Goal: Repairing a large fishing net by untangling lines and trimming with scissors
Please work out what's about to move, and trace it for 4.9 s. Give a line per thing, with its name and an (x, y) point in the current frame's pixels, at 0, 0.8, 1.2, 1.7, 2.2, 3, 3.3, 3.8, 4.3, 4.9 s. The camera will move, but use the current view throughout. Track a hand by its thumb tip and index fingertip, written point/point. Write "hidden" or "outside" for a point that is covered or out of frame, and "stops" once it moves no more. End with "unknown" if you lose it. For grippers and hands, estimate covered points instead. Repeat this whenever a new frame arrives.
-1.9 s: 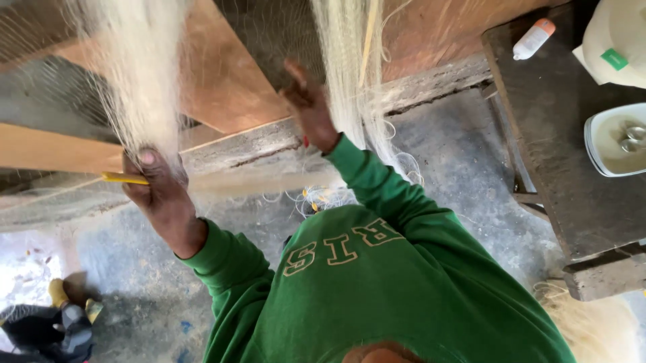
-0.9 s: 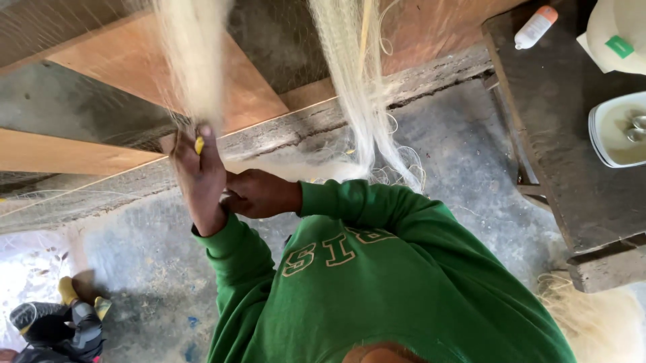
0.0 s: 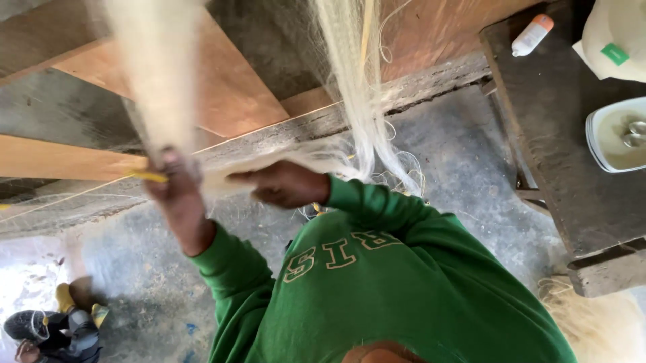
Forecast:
white fishing net: (164, 91) (146, 101) (206, 69) (136, 92) (169, 87) (132, 99) (207, 75) (134, 102) (202, 80) (213, 70)
yellow netting needle: (148, 175) (128, 183) (201, 139) (119, 173) (147, 159) (111, 177) (200, 140) (121, 179) (184, 138) (208, 123)
left hand: (162, 175)/(151, 151) (147, 157)/(140, 151) (203, 122)/(193, 111) (141, 148)/(141, 143) (169, 137)/(155, 145) (134, 150)/(138, 154) (206, 125)/(208, 118) (139, 154)/(130, 148) (200, 122)/(216, 134) (211, 115)/(216, 112)
right hand: (265, 184)/(249, 169) (268, 141)/(257, 126) (229, 188)/(224, 178) (298, 123)/(304, 97) (260, 165)/(247, 148) (300, 115)/(305, 81) (240, 184)/(227, 153) (289, 115)/(297, 85) (234, 197)/(217, 174) (243, 175)/(244, 174)

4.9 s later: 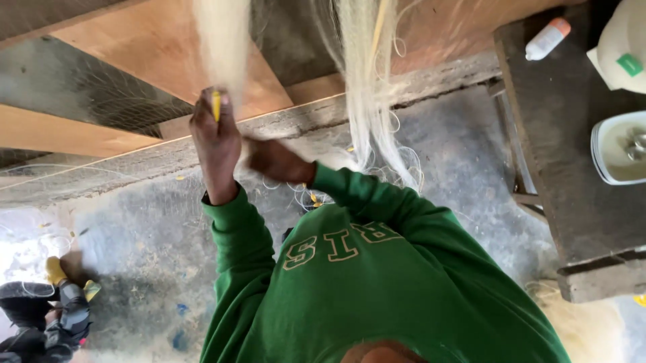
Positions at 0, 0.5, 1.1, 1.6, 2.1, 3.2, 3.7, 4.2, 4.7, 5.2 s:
white fishing net: (224, 50) (153, 74) (132, 85) (197, 68) (180, 60) (189, 55) (162, 61) (132, 78) (137, 83) (206, 60)
yellow netting needle: (216, 105) (130, 149) (91, 153) (162, 134) (178, 128) (161, 132) (153, 144) (100, 180) (93, 168) (182, 135)
small red scissors: hidden (315, 148) hidden hidden hidden hidden (290, 180) (306, 133) hidden hidden
left hand: (221, 97)/(225, 94) (156, 122)/(145, 124) (122, 132)/(122, 125) (189, 118)/(192, 123) (190, 114)/(183, 109) (190, 112)/(196, 113) (172, 123)/(162, 122) (133, 153)/(138, 155) (124, 145)/(133, 138) (213, 119)/(222, 124)
right hand: (247, 161)/(248, 160) (301, 117)/(296, 82) (262, 176)/(244, 148) (257, 186)/(240, 172) (229, 180)/(219, 162) (241, 192)/(222, 172) (229, 165)/(220, 134) (296, 102)/(282, 74) (269, 175)/(249, 146) (253, 200)/(229, 168)

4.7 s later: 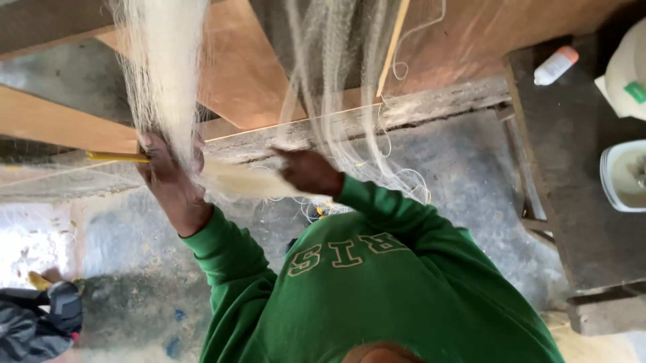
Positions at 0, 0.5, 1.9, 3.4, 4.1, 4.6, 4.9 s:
white fishing net: (167, 81) (231, 63) (196, 71) (156, 85) (180, 89) (200, 80) (146, 89)
yellow netting needle: (118, 156) (203, 130) (177, 138) (104, 183) (131, 174) (166, 158) (96, 178)
small red scissors: hidden hidden hidden (305, 179) (315, 135) (312, 147) (310, 155)
left hand: (149, 136)/(157, 132) (234, 117)/(241, 123) (171, 141)/(168, 140) (172, 153)/(134, 148) (173, 160)/(194, 156) (160, 145)/(161, 141) (142, 163)/(162, 160)
right hand: (280, 177)/(264, 148) (264, 198)/(244, 166) (235, 224)/(236, 210) (241, 171)/(219, 157) (281, 91)/(282, 74) (238, 207)/(210, 177) (281, 121)/(282, 114)

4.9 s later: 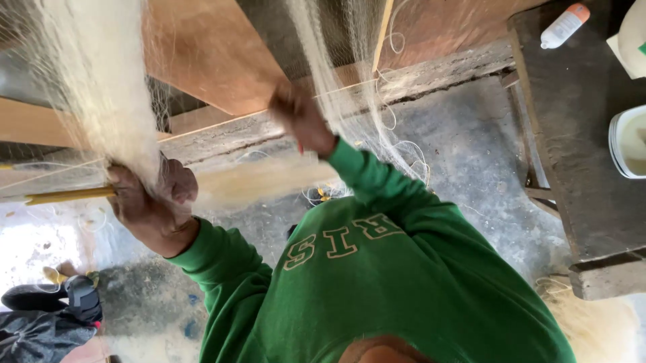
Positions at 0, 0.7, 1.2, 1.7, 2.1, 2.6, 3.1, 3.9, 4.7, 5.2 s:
white fishing net: (113, 96) (70, 112) (134, 89) (159, 90) (154, 84) (181, 69) (103, 94) (96, 88) (121, 70) (116, 67)
yellow netting needle: (71, 196) (12, 199) (84, 166) (132, 174) (125, 175) (171, 146) (70, 204) (66, 189) (95, 154) (85, 156)
small red scissors: (301, 147) hidden hidden hidden hidden hidden (315, 120) hidden hidden hidden
left hand: (119, 175)/(141, 170) (42, 176)/(88, 162) (116, 137)/(148, 147) (163, 156)/(196, 144) (160, 162)/(177, 155) (187, 131)/(196, 153) (111, 184)/(147, 185) (123, 167)/(136, 157) (145, 145)/(178, 142) (169, 148)/(118, 140)
right hand: (267, 114)/(268, 107) (331, 93)/(318, 69) (319, 122)/(307, 105) (271, 179)/(246, 172) (293, 117)/(284, 90) (235, 212)/(209, 182) (294, 79)/(293, 47) (280, 143)/(265, 126) (246, 200)/(218, 172) (290, 98)/(289, 71)

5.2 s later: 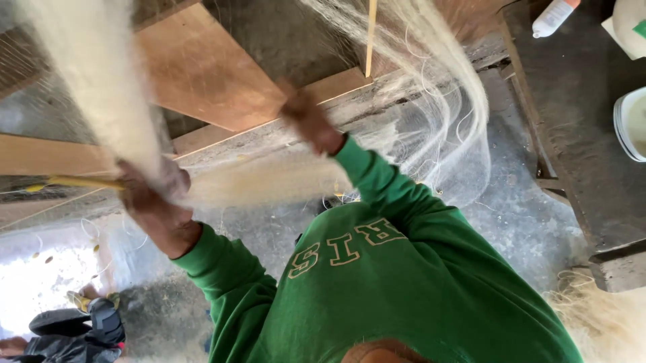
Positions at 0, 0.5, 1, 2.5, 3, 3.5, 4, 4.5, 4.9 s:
white fishing net: (109, 96) (141, 80) (137, 79) (108, 90) (96, 90) (135, 72) (140, 73) (151, 67) (146, 76)
yellow netting needle: (86, 183) (118, 152) (118, 155) (86, 172) (69, 178) (111, 140) (119, 139) (136, 135) (125, 154)
left hand: (166, 167)/(116, 164) (152, 143)/(180, 133) (145, 138)/(148, 144) (140, 166)/(123, 141) (103, 154)/(112, 148) (144, 127)/(157, 131) (150, 129)/(161, 120) (163, 117)/(165, 117) (157, 138)/(181, 143)
right hand: (279, 109)/(276, 82) (233, 203)/(209, 165) (288, 170)/(257, 141) (321, 102)/(329, 83) (308, 107)/(310, 80) (280, 157)/(269, 137) (261, 184)/(236, 160) (266, 141)/(258, 122) (265, 210)/(245, 190)

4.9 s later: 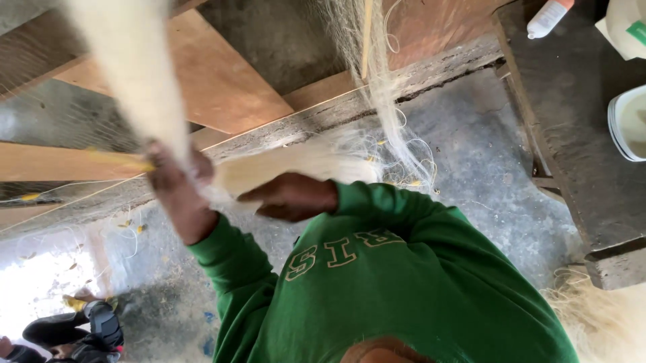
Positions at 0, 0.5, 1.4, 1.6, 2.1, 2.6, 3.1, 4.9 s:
white fishing net: (141, 81) (154, 72) (184, 65) (135, 83) (164, 65) (117, 83) (151, 71) (88, 102)
yellow netting needle: (121, 160) (133, 145) (172, 128) (114, 164) (140, 140) (92, 163) (130, 142) (56, 186)
left hand: (154, 144)/(178, 148) (187, 137)/(159, 132) (201, 116)/(193, 121) (167, 138)/(178, 142) (168, 113)/(161, 128) (128, 153)/(157, 129) (173, 128)/(191, 120) (98, 172)/(124, 162)
right hand: (264, 214)/(244, 194) (281, 183)/(253, 139) (238, 202)/(230, 181) (291, 144)/(297, 155) (237, 182)/(219, 152) (295, 80)/(302, 50) (255, 183)/(236, 161) (345, 43)/(358, 39)

